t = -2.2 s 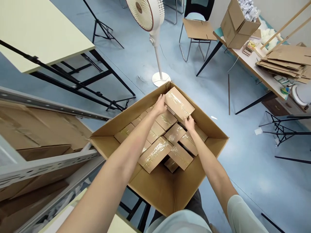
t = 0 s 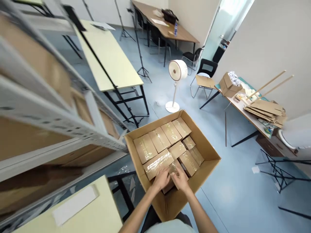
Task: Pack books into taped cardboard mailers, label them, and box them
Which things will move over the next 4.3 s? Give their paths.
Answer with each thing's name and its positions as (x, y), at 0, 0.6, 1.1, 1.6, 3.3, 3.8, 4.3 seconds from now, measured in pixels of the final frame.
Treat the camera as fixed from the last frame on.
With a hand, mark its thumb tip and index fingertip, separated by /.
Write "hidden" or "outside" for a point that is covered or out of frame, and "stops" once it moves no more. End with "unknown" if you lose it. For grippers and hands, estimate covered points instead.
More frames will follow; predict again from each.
right hand: (171, 173)/(171, 167) outside unknown

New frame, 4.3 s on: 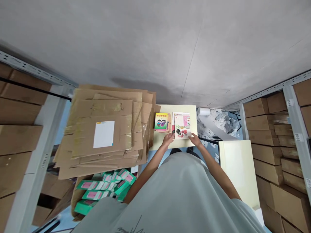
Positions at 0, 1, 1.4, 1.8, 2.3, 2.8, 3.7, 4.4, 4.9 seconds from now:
small yellow and green book: (161, 121) (164, 127) (181, 126) (201, 136) (261, 180) (293, 212) outside outside outside
left hand: (174, 132)/(173, 133) (167, 132)/(167, 133) (182, 133)/(180, 135) (200, 140)/(200, 141) (261, 187)/(250, 180) (292, 212)/(282, 202) outside outside outside/(307, 223)

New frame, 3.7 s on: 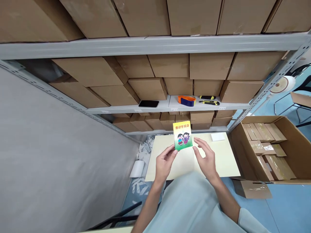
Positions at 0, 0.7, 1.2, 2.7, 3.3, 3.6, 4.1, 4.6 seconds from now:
small yellow and green book: (183, 135) (191, 143) (187, 144) (190, 140) (189, 142) (181, 141) (184, 144) (186, 144)
left hand: (178, 150)/(178, 144) (178, 157)/(179, 157) (177, 153)/(179, 150) (185, 153)/(185, 148) (180, 150)/(180, 149) (175, 152)/(176, 151) (181, 158)/(179, 151) (176, 152)/(177, 149)
right hand: (194, 147)/(192, 139) (194, 151)/(193, 156) (194, 149)/(191, 148) (187, 152)/(188, 141) (194, 147)/(189, 146) (192, 147)/(192, 139) (187, 150)/(184, 152) (191, 148)/(189, 144)

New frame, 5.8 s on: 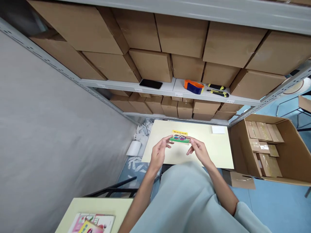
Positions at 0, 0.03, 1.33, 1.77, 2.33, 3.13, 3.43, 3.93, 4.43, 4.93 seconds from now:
small yellow and green book: (180, 137) (180, 137) (159, 128) (158, 128) (158, 128) (158, 128) (158, 128) (158, 128) (158, 129) (161, 128)
translucent wrapping sheet: (177, 151) (177, 151) (177, 151) (172, 153) (169, 150) (192, 150) (190, 150) (190, 148) (188, 146) (188, 146)
left hand: (166, 139)/(173, 136) (167, 139)/(172, 137) (152, 133)/(153, 131) (146, 142)/(146, 142) unknown
right hand: (190, 139)/(184, 138) (189, 139)/(184, 138) (159, 133)/(159, 132) (184, 145)/(186, 146) (195, 149)/(194, 148) (219, 153)/(218, 152) (216, 152)/(216, 152) (175, 142)/(178, 146) (165, 137)/(166, 142) (165, 137)/(166, 143)

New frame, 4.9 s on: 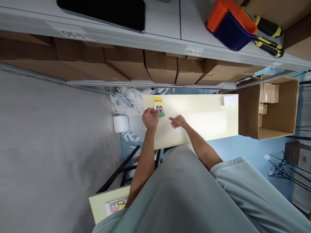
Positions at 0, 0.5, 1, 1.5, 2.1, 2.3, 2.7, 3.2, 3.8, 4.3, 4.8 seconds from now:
small yellow and green book: (158, 107) (193, 122) (219, 121) (218, 121) (220, 121) (221, 121) (224, 119) (213, 121) (213, 122) stops
translucent wrapping sheet: (198, 126) (198, 126) (198, 126) (197, 126) (199, 126) (201, 127) (208, 128) (197, 128) (199, 127) (238, 128) (238, 128)
left hand: (157, 109)/(155, 111) (194, 124)/(191, 125) (215, 124)/(215, 125) (215, 123)/(213, 124) (217, 124)/(216, 120) (219, 125)/(218, 121) (222, 122)/(219, 121) (206, 122)/(205, 123) (205, 122)/(204, 121) (243, 80)/(246, 74) (257, 78)/(263, 74)
right hand: (168, 118)/(172, 125) (199, 114)/(193, 122) (222, 121)/(221, 121) (225, 120)/(223, 120) (225, 120)/(222, 121) (225, 121)/(224, 121) (224, 121)/(223, 120) (216, 122)/(214, 120) (216, 120)/(216, 118) (257, 74)/(254, 69) (267, 58)/(266, 49)

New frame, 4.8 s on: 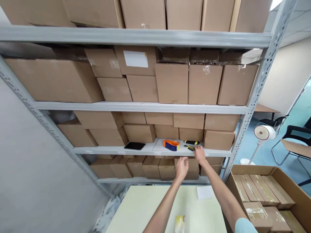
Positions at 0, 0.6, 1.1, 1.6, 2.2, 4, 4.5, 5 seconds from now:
translucent wrapping sheet: (190, 217) (190, 217) (187, 219) (187, 223) (188, 225) hidden (188, 227) (188, 227)
yellow and black utility knife: (191, 148) (193, 226) (191, 222) (186, 220) (185, 220) outside (195, 172) (192, 148)
left hand: (187, 162)/(189, 159) (194, 227)/outside (178, 217)/(178, 220) (178, 211)/(176, 218) (178, 211)/(176, 216) unknown
right hand: (195, 152)/(193, 148) outside/(193, 226) (190, 228)/(191, 217) (185, 222)/(185, 211) (185, 224)/(184, 210) outside (193, 174)/(194, 168) (195, 148)/(193, 148)

